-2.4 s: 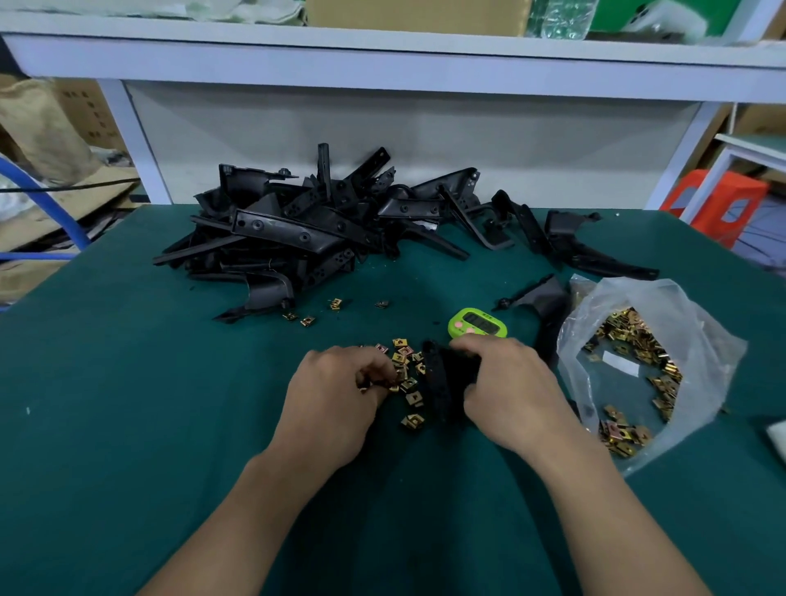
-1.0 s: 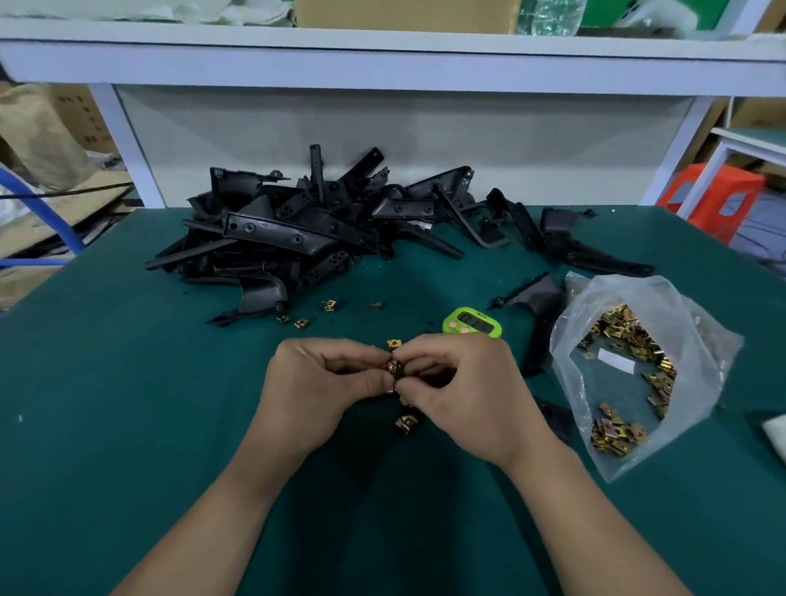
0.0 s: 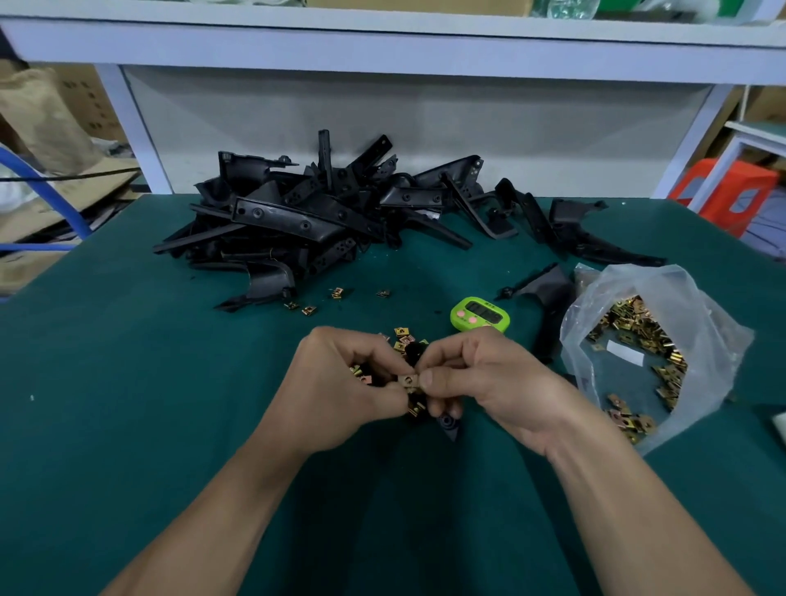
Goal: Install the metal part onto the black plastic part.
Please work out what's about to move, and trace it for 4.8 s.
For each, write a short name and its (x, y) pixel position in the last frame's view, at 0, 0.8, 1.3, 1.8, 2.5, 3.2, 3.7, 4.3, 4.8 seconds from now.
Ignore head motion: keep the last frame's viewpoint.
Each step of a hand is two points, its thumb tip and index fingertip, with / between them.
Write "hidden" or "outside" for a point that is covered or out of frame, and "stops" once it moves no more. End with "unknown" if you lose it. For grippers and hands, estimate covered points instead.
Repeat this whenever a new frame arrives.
black plastic bracket: (447, 424) (447, 424) (447, 424) (447, 424) (447, 424) (447, 424) (445, 352) (433, 348) (424, 353)
brass metal clip: (409, 382) (408, 374) (412, 386) (397, 361) (399, 370) (352, 326) (379, 339) (391, 342) (384, 355)
left hand: (403, 389)/(416, 378) (407, 386)/(411, 370) (414, 399)/(416, 383) (400, 374)/(402, 365) (405, 381)/(398, 373) (353, 330)/(361, 329) (373, 338)/(381, 347) (391, 352)/(397, 329) (382, 373)/(384, 357)
right hand: (416, 381)/(417, 388) (398, 388)/(410, 374) (408, 410)/(421, 391) (403, 370)/(389, 357) (401, 385)/(395, 366) (455, 361)/(427, 327) (455, 369)/(450, 325) (432, 371)/(430, 329) (441, 373)/(419, 325)

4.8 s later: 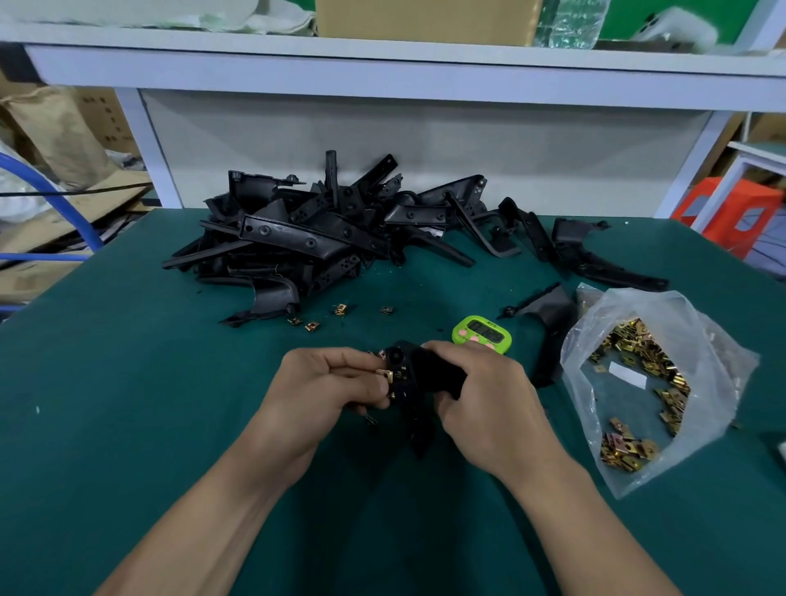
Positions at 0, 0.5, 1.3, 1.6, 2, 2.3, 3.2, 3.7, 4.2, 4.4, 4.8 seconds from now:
black plastic bracket: (425, 374) (417, 371) (412, 358) (438, 342) (446, 347) (438, 349) (435, 354) (428, 359) (422, 361) (426, 355) (427, 353)
brass metal clip: (386, 375) (385, 380) (412, 338) (421, 325) (426, 320) (418, 327) (413, 331) (405, 340) (396, 352) (401, 341) (403, 342)
brass metal clip: hidden hidden hidden hidden (380, 376) (395, 374) (389, 370) (392, 378) (406, 389) (399, 380) (400, 381)
left hand: (383, 393)/(385, 377) (384, 395)/(394, 362) (400, 359)/(396, 374) (385, 419)/(392, 397) (386, 369)/(383, 376) (389, 394)/(397, 375) (381, 377)/(397, 362) (387, 367)/(396, 395) (403, 382)/(402, 414) (417, 377)/(419, 402) (417, 376)/(387, 426)
right hand: (442, 393)/(421, 344) (454, 395)/(422, 357) (428, 389)/(424, 368) (449, 364)/(451, 340) (447, 365)/(455, 336) (443, 369)/(447, 335) (440, 375)/(441, 341) (433, 383)/(432, 341) (427, 383)/(428, 353) (434, 375)/(438, 345) (436, 371)/(439, 348)

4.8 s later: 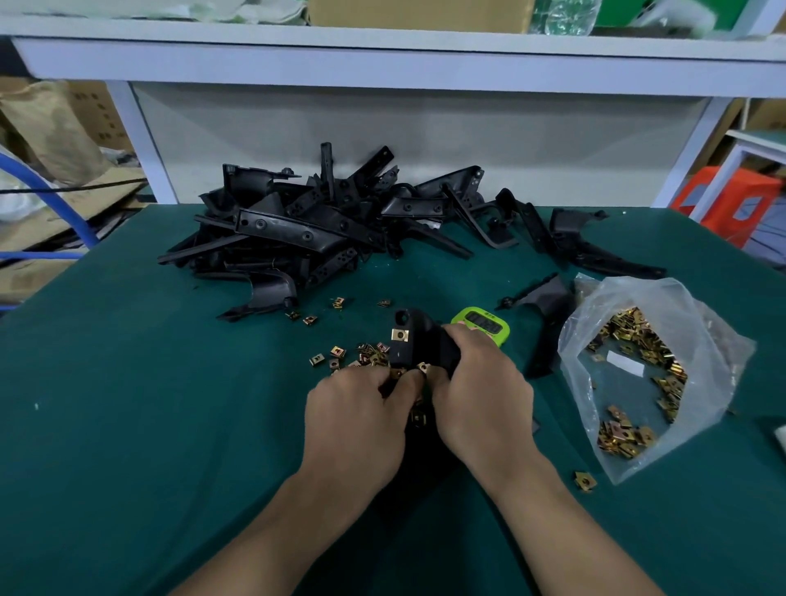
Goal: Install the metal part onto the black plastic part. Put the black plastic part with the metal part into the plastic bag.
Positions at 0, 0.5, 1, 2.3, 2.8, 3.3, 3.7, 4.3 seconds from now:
black plastic bracket: (425, 344) (416, 345) (576, 232) hidden hidden hidden hidden hidden
black plastic bracket: (431, 236) (431, 236) (431, 236) (431, 236) (431, 236) (431, 236) (414, 230) (438, 271)
brass metal clip: (400, 334) (390, 336) (509, 194) hidden hidden hidden hidden hidden
left hand: (415, 368)/(386, 417) (403, 366)/(408, 350) (525, 238)/(527, 240) outside (559, 230)/(597, 219) (401, 343)/(402, 331) (398, 331)/(403, 328) (377, 322)/(379, 326)
right hand: (434, 363)/(437, 339) (426, 367)/(426, 340) (588, 336)/(589, 285) outside (649, 264)/(633, 235) (469, 248)/(475, 241) (436, 260)/(436, 246) (433, 337)/(450, 344)

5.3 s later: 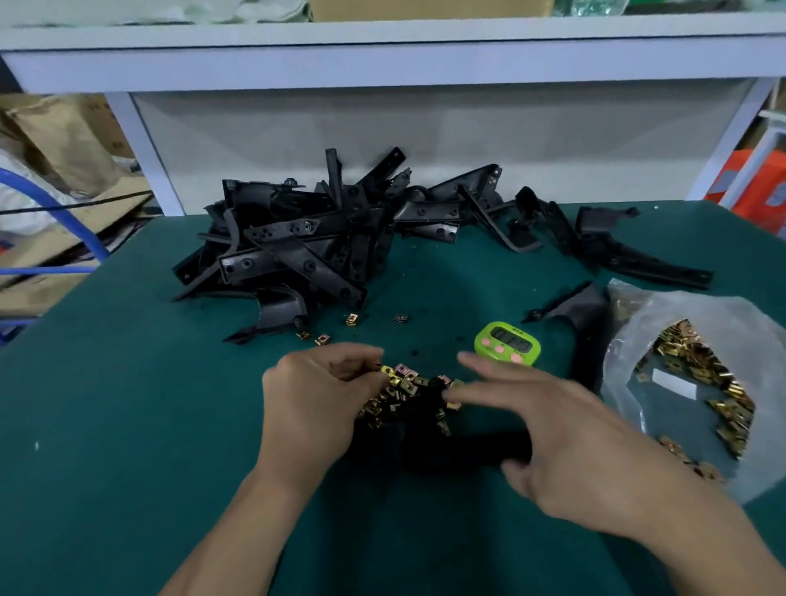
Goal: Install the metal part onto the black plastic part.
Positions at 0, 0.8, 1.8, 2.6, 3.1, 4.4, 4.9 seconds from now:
black plastic bracket: (448, 442) (448, 442) (448, 442) (448, 442) (448, 442) (467, 408) (452, 418)
brass metal clip: (383, 371) (437, 390) (425, 412) (428, 425) (389, 366) (403, 369) (416, 386)
left hand: (389, 378)/(386, 357) (433, 397)/(448, 379) (423, 420)/(440, 404) (421, 440)/(437, 423) (384, 368)/(393, 378) (394, 367)/(406, 360) (406, 372)/(415, 401)
right hand: (488, 449)/(431, 387) (448, 381)/(438, 398) (431, 405)/(427, 429) (433, 420)/(456, 450) (474, 396)/(484, 415) (436, 452)/(470, 410) (434, 469)/(446, 413)

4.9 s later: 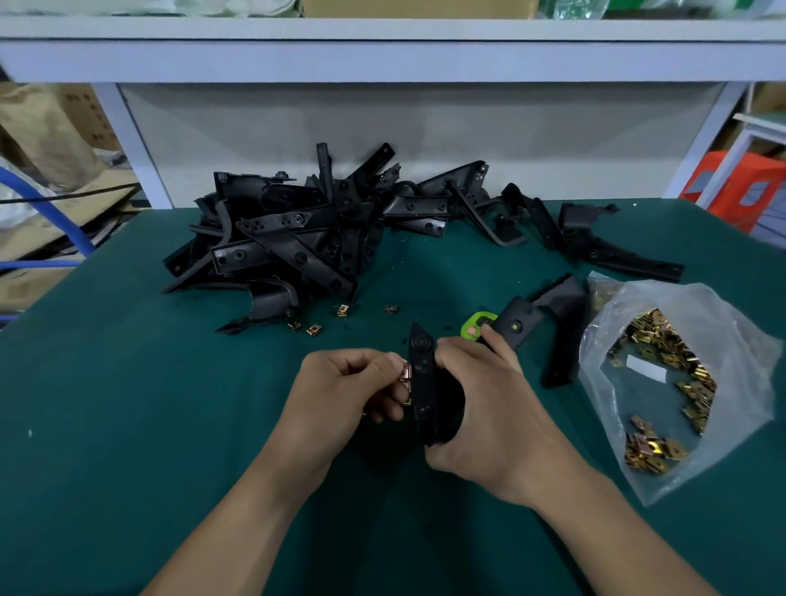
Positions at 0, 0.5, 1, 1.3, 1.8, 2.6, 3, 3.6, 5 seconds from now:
black plastic bracket: (440, 393) (435, 398) (431, 399) (494, 353) (492, 359) (480, 380) (474, 380) (478, 374) (468, 379)
brass metal clip: (405, 370) (407, 378) (454, 343) (481, 324) (475, 327) (458, 342) (451, 344) (458, 337) (444, 345)
left hand: (396, 356)/(405, 384) (403, 385)/(405, 364) (420, 369)/(420, 336) (426, 397)/(440, 354) (452, 413)/(451, 399) (433, 387)/(445, 378) (446, 405)/(445, 384) (440, 379)/(436, 374) (420, 387)/(413, 373)
right hand: (422, 447)/(434, 395) (425, 454)/(436, 401) (412, 449)/(428, 394) (445, 395)/(481, 361) (454, 399)/(484, 366) (442, 413)/(473, 375) (437, 417)/(467, 376) (434, 413)/(472, 380) (431, 415)/(462, 374)

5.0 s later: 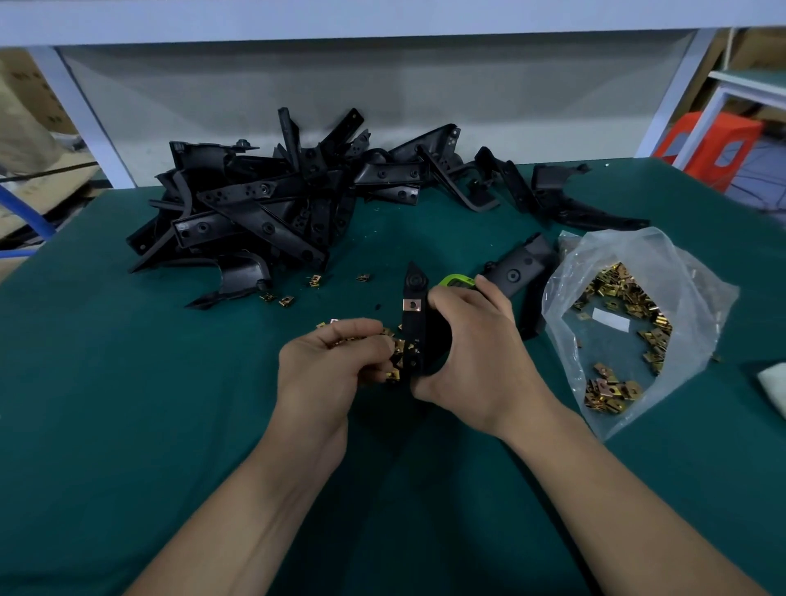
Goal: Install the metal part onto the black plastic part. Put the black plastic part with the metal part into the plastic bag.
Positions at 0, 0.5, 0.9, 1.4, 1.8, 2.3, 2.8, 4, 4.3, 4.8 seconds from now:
black plastic bracket: (427, 329) (427, 334) (423, 341) (430, 324) (416, 317) (459, 302) outside hidden hidden hidden
brass metal clip: (411, 305) (414, 311) (407, 319) (419, 298) (403, 298) (386, 276) outside hidden hidden hidden
brass metal clip: (398, 345) (408, 354) (414, 359) (410, 336) (392, 336) hidden hidden hidden hidden hidden
left hand: (390, 347)/(382, 333) (398, 358)/(391, 336) (405, 367)/(399, 333) (419, 349)/(433, 330) (415, 332)/(412, 305) (407, 302)/(386, 274) outside outside (410, 256)/(427, 258) (369, 325)/(370, 328)
right hand: (402, 372)/(430, 331) (405, 376)/(432, 330) (388, 381)/(425, 338) (403, 360)/(437, 336) (392, 353)/(428, 334) (489, 320)/(492, 284) outside outside (485, 251)/(475, 227) (466, 249)/(484, 219)

